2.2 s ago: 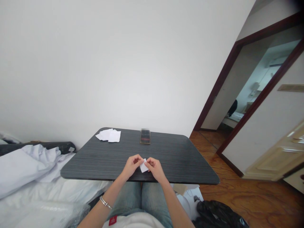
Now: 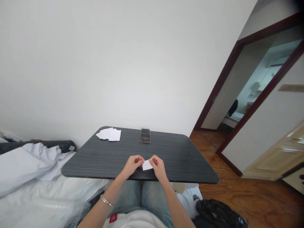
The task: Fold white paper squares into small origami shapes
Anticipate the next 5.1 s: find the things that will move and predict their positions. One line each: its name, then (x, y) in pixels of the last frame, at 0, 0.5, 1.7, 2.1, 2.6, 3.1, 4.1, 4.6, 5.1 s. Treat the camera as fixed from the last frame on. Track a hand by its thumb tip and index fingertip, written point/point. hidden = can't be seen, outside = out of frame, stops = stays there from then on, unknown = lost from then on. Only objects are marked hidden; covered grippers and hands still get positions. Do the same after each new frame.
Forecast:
small white folded paper: (147, 165) (150, 160) (148, 157) (148, 157) (149, 158) (147, 158) (147, 160) stops
left hand: (145, 161)/(145, 164) (145, 162)/(146, 154) (144, 159)/(147, 155) (145, 160)/(147, 155) (145, 161)/(147, 158) (144, 161)/(146, 158) (145, 162)/(145, 161) (145, 162)/(145, 163) (145, 161)/(144, 163)
right hand: (150, 160)/(150, 164) (154, 156)/(153, 160) (149, 162)/(147, 157) (150, 159)/(148, 158) (151, 158)/(149, 160) (149, 161)/(147, 160) (148, 162)/(148, 162) stops

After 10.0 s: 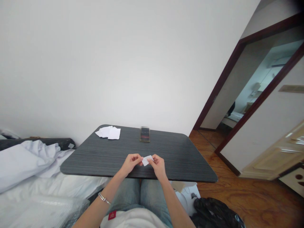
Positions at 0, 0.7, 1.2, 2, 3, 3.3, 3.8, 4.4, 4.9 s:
left hand: (144, 158)/(143, 163) (145, 159)/(143, 164) (144, 159)/(142, 164) (146, 161)/(143, 165) (144, 158)/(143, 162) (145, 160)/(144, 163) (143, 157)/(145, 160) (142, 156)/(143, 156) (141, 156)/(143, 155)

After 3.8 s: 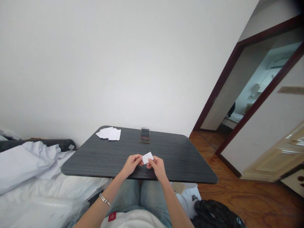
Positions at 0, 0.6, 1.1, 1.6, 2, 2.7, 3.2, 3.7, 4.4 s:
small white folded paper: (148, 158) (146, 157) (146, 158) (147, 159) (146, 162) (147, 162) (145, 161) (142, 163) (142, 167)
right hand: (149, 159)/(147, 161) (148, 159)/(146, 163) (153, 158)/(149, 157) (150, 159)/(150, 155) (148, 160)/(148, 160) (150, 160)/(149, 160) (148, 161)/(147, 161) stops

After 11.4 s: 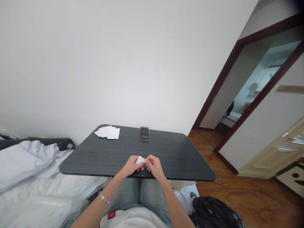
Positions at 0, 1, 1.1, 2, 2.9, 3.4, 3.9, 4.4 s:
left hand: (146, 163)/(145, 166) (146, 162)/(146, 164) (145, 160)/(145, 163) (144, 158)/(145, 161) (145, 159)/(145, 163) (145, 164)/(146, 156) stops

